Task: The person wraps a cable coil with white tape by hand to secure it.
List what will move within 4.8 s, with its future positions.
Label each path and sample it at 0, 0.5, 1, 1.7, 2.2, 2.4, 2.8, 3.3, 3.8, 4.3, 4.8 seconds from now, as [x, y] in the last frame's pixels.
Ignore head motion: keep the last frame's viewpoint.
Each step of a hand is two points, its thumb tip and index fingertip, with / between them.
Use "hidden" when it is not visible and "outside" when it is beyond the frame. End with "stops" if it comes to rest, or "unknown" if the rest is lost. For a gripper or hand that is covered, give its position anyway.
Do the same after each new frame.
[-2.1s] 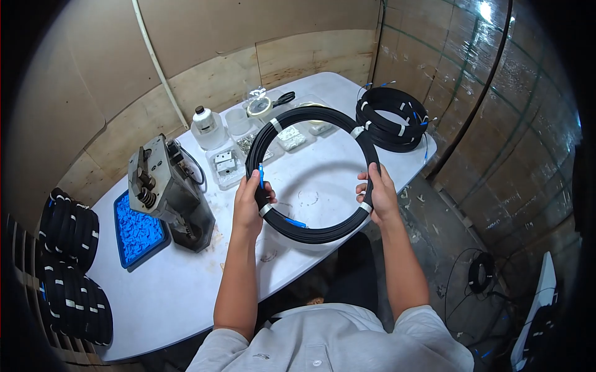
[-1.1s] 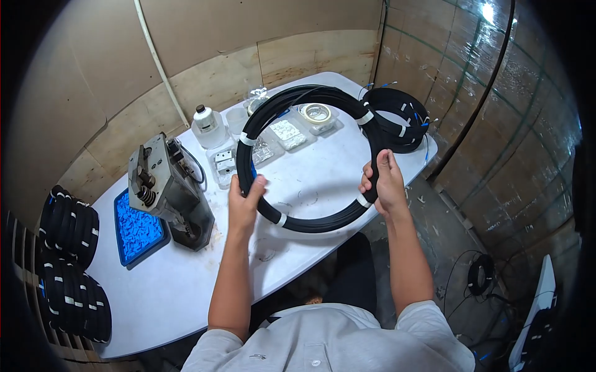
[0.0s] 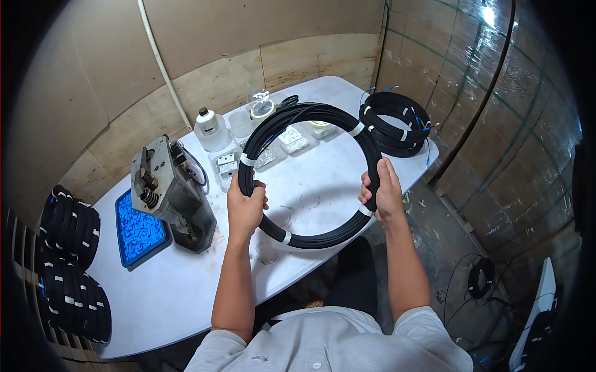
black cable coil with white tape: [311, 175] [313, 183] [313, 191] [312, 187] [310, 177] [311, 176] [323, 204] [297, 173] [298, 192] [315, 171] [311, 179]
left hand: [259, 187]/[255, 175] [265, 177]/[260, 182] [266, 177]/[261, 176] [232, 194]/[250, 188] [225, 180]/[249, 182] [228, 183]/[253, 183] [283, 197]/[277, 184] [235, 182]/[239, 181] [213, 178]/[233, 168] [260, 192]/[254, 191] [264, 185]/[258, 187]
right hand: [383, 158]/[372, 164] [384, 164]/[374, 165] [384, 160]/[373, 161] [395, 137]/[366, 137] [364, 176]/[387, 143] [366, 173]/[382, 146] [369, 180]/[359, 142] [381, 169]/[361, 154] [383, 184]/[366, 150] [377, 166]/[377, 169] [383, 157]/[370, 159]

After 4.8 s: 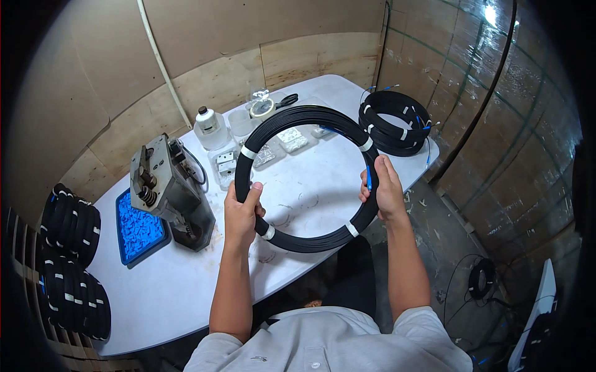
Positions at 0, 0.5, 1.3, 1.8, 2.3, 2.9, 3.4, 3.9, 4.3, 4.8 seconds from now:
black cable coil with white tape: [308, 178] [311, 170] [314, 185] [312, 194] [309, 165] [297, 177] [291, 176] [279, 193] [242, 177] [265, 144]
left hand: [261, 184]/[255, 185] [224, 189]/[242, 175] [265, 184]/[258, 190] [223, 173]/[247, 171] [255, 191]/[250, 191] [253, 188]/[243, 186] [245, 195]/[238, 195] [230, 204]/[219, 206] [199, 205]/[192, 209] [226, 179]/[218, 166]
right hand: [381, 156]/[369, 158] [382, 184]/[366, 162] [370, 164]/[376, 146] [391, 158]/[367, 152] [369, 167]/[375, 178] [351, 152]/[355, 141] [366, 146]/[351, 132] [329, 102]/[300, 116] [314, 173]/[298, 163] [288, 176]/[300, 173]

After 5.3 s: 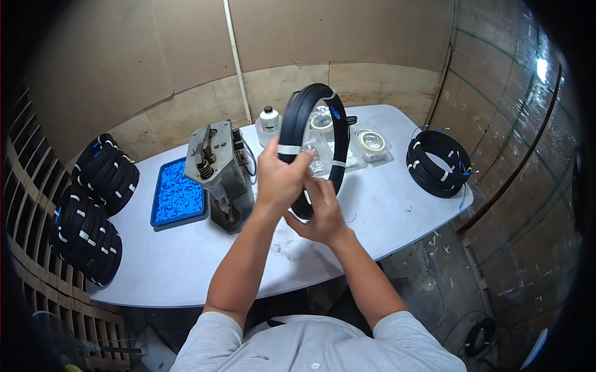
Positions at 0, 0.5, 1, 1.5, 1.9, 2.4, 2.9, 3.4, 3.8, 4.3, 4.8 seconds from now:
black cable coil with white tape: [314, 151] [276, 156] [223, 172] [131, 198] [101, 242] [110, 248] [120, 227] [98, 250] [101, 271] [65, 258] [44, 208]
left hand: [310, 151]/[303, 143] [209, 190]/[211, 180] [190, 215]/[177, 210] [168, 258]/[152, 203] [82, 281]/[84, 272] [89, 303]/[91, 295] [89, 270]/[89, 266] [96, 262]/[93, 261] [87, 317]/[85, 301] [48, 304]/[42, 286] [21, 236]/[27, 231]
right hand: [286, 212]/[301, 174] [346, 166]/[337, 144] [295, 168]/[284, 151] [164, 254]/[167, 214] [163, 234]/[178, 191] [159, 222]/[153, 216] [156, 251]/[164, 240] [149, 292]/[130, 264] [130, 232]/[133, 231] [89, 203]/[83, 194] [58, 159]/[62, 164]

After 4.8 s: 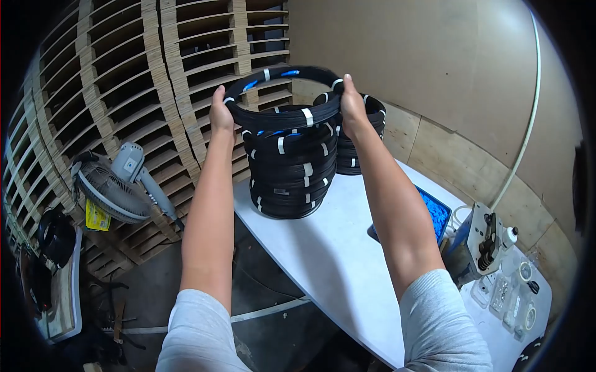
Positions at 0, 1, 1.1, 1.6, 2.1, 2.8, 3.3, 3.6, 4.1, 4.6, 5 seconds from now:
black cable coil with white tape: [283, 98] [287, 117] stops
left hand: [220, 85]/[229, 88] [244, 117]/[239, 117] [243, 115]/[240, 116] [235, 121]/[244, 124] [239, 122]/[244, 126] [255, 125]/[248, 118] [246, 123]/[239, 115] [242, 126]/[241, 118] [244, 125]/[243, 118] [239, 126]/[238, 119] [238, 129]/[239, 121]
right hand: [347, 78]/[339, 85] [325, 107]/[339, 107] [326, 106]/[339, 106] [328, 114]/[341, 111] [324, 118]/[339, 118] [311, 111]/[332, 96] [285, 130]/[298, 111] [288, 144]/[295, 126] [334, 112]/[336, 120] [323, 119]/[337, 112] [323, 127]/[338, 112]

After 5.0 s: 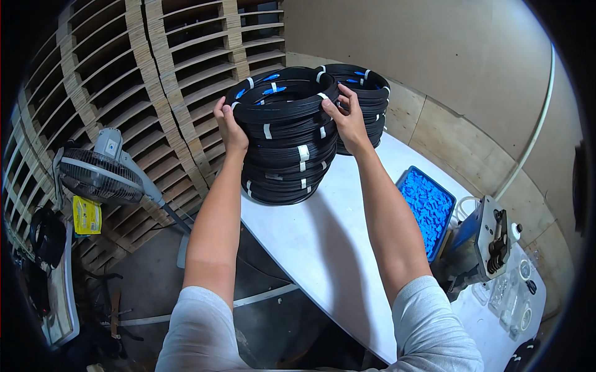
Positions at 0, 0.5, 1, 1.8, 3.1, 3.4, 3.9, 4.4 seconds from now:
left hand: [222, 105]/[224, 96] [223, 104]/[220, 98] [210, 113]/[231, 108] [222, 126]/[234, 126] [231, 143]/[239, 143] [231, 131]/[236, 126] [233, 141]/[238, 139] [234, 141]/[239, 142]
right hand: [323, 102]/[340, 85] [329, 106]/[345, 91] [337, 104]/[335, 110] [344, 132]/[333, 127] [337, 134]/[329, 136] [333, 142]/[335, 136] [330, 147]/[333, 140] [327, 151]/[332, 145]

